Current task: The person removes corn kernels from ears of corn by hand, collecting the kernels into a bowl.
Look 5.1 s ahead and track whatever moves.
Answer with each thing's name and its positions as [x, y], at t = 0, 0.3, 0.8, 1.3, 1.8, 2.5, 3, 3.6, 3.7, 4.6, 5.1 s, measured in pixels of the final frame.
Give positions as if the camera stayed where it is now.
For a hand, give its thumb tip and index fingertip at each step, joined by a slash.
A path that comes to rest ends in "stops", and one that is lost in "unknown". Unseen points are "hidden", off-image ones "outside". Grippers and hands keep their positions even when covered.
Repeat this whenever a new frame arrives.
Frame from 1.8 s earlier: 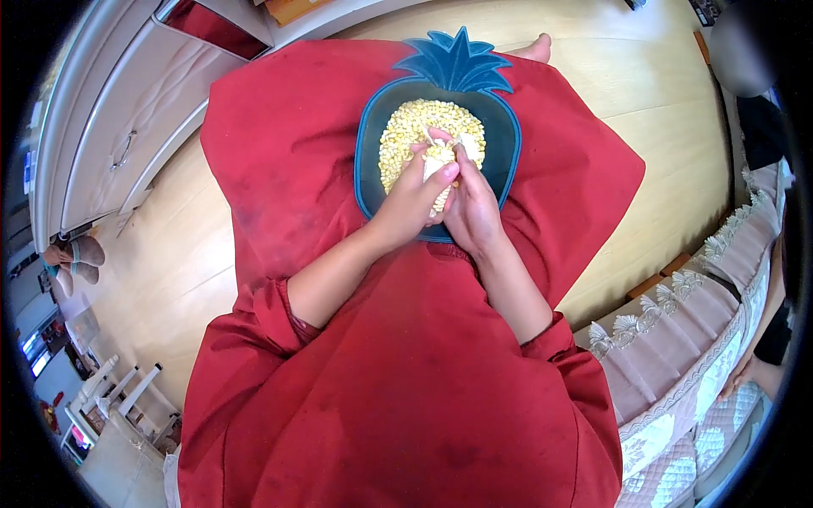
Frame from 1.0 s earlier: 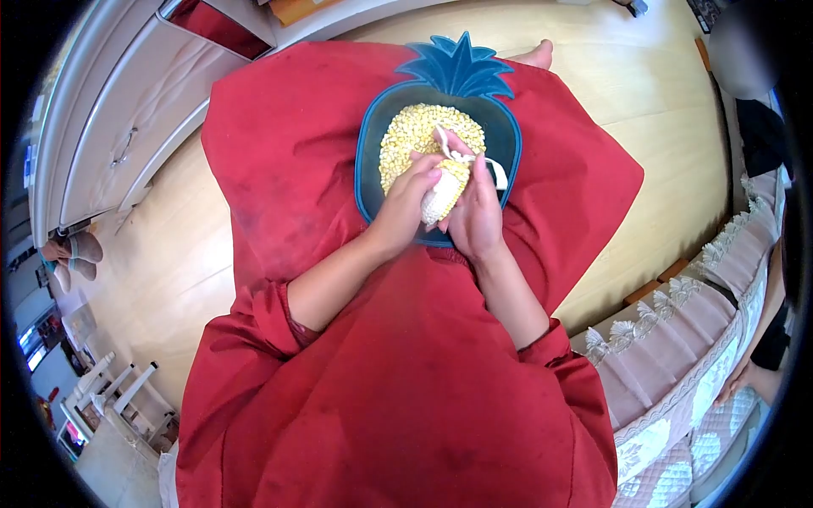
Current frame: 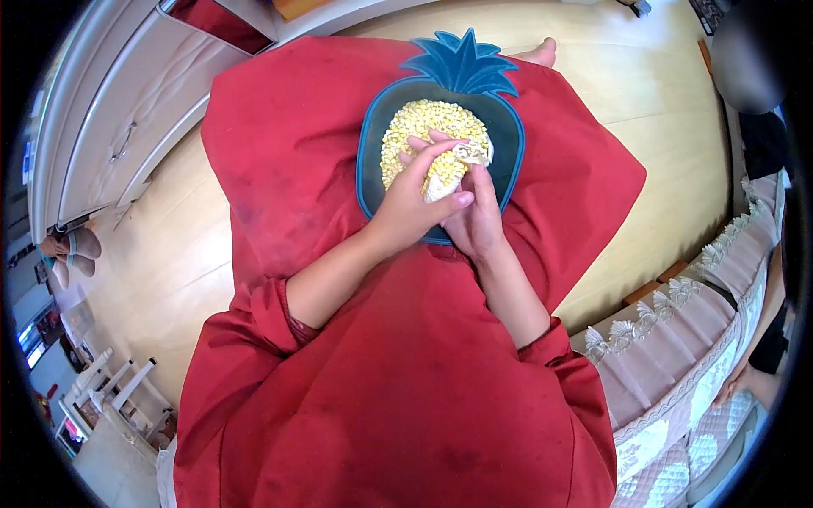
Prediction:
left hand: [469, 197]/[460, 142] [455, 173]/[457, 142] [457, 179]/[454, 148] [443, 186]/[455, 146] [448, 172]/[460, 144] [438, 168]/[455, 148] [434, 164]/[459, 143] [462, 181]/[461, 154] [458, 181]/[457, 153] [448, 168]/[460, 151] [453, 181]/[451, 140]
right hand: [478, 152]/[433, 133] [484, 150]/[434, 133] [476, 153]/[431, 143] [480, 152]/[432, 143] [480, 159]/[435, 137] [466, 168]/[433, 139] [471, 170]/[434, 139] [478, 168]/[433, 145] [477, 161]/[431, 145] [473, 153]/[432, 144] [480, 151]/[448, 138]

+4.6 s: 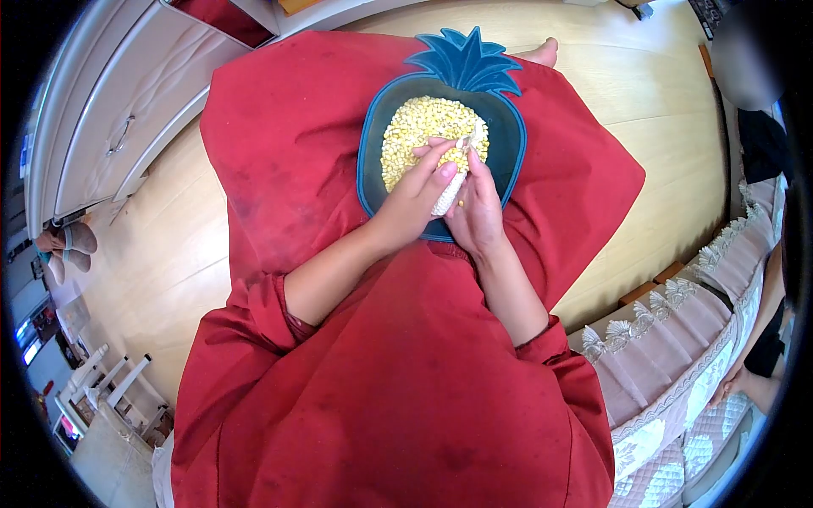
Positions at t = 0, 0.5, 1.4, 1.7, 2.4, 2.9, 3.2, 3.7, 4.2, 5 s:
left hand: [450, 165]/[461, 148] [455, 178]/[453, 137] [455, 177]/[452, 148] [458, 182]/[454, 142] [455, 175]/[453, 142] [454, 174]/[448, 140] [456, 178]/[448, 142] [457, 177]/[452, 137] [453, 171]/[449, 138] [449, 167]/[445, 137]
right hand: [475, 150]/[433, 140] [482, 148]/[449, 134] [469, 152]/[436, 140] stops

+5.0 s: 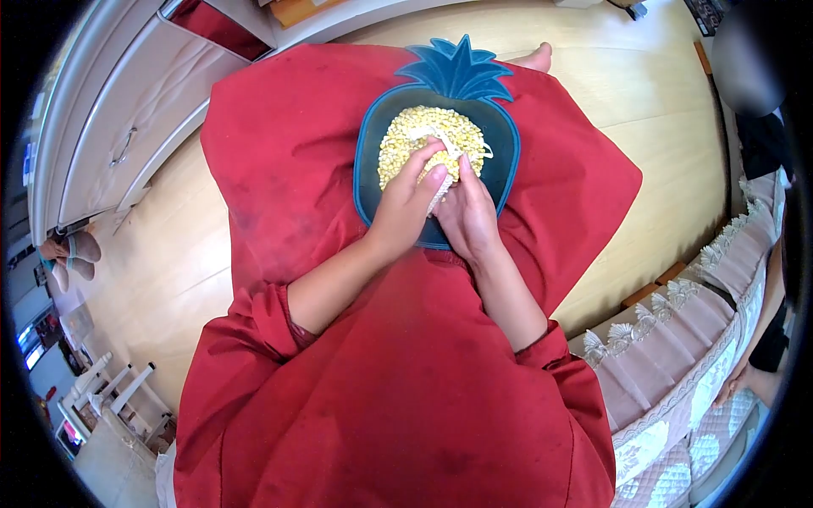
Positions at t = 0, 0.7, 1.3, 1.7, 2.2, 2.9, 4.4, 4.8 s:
left hand: [444, 176]/[439, 146] [439, 171]/[437, 153] [436, 163]/[440, 151] [421, 156]/[439, 146] [438, 166]/[452, 151] [441, 171]/[449, 150] [431, 165]/[446, 148] [436, 164]/[449, 159]
right hand: [468, 157]/[434, 145] [462, 157]/[430, 146] [457, 162]/[428, 148] [456, 164]/[429, 144] [459, 163]/[432, 145] [455, 167]/[431, 149] [460, 163]/[430, 151] [456, 166]/[439, 179]

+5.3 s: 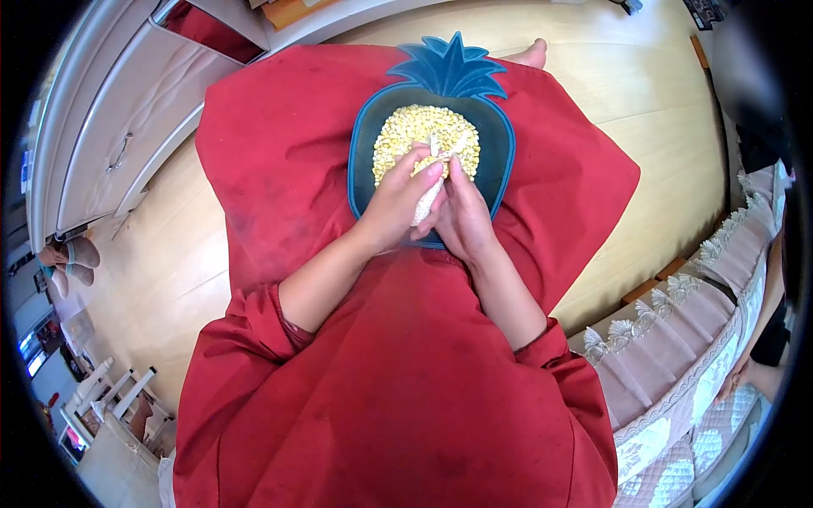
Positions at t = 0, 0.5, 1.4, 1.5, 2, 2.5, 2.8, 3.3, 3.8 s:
partly shelled ear of corn: [429, 190] [427, 189] [439, 187] [439, 185] [444, 182] [438, 184] [428, 191] [433, 185] [431, 180]
left hand: [435, 166]/[445, 158] [420, 156]/[444, 151] [447, 166]/[454, 159] [448, 169]/[455, 154] [447, 168]/[451, 152] [433, 162]/[445, 161] [417, 167]/[438, 155] [435, 171]/[436, 149] [413, 154]/[439, 144]
right hand: [457, 157]/[418, 151] [459, 159]/[418, 152] [462, 157]/[424, 144] [464, 156]/[428, 144] [463, 153]/[428, 144] [457, 157]/[424, 151] [456, 158]/[419, 151] [462, 157]/[426, 143] [460, 160]/[431, 162]

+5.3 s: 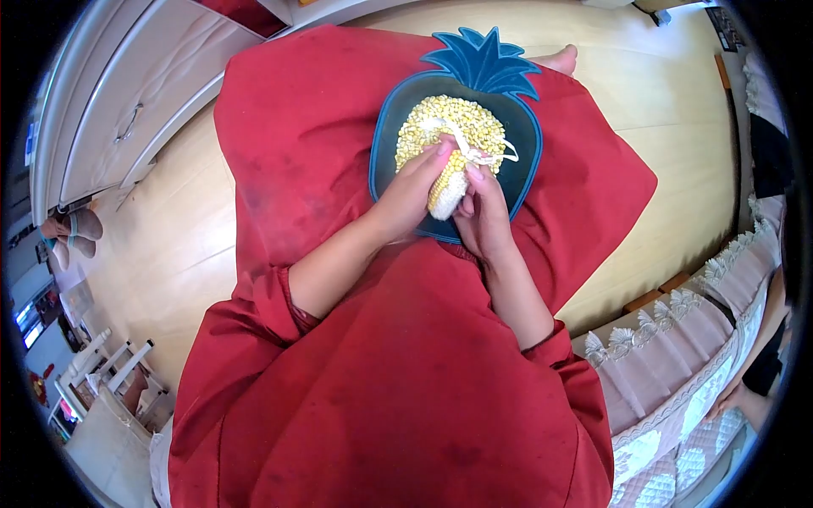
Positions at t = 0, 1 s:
left hand: [439, 143]/[467, 145] [453, 159]/[467, 156]

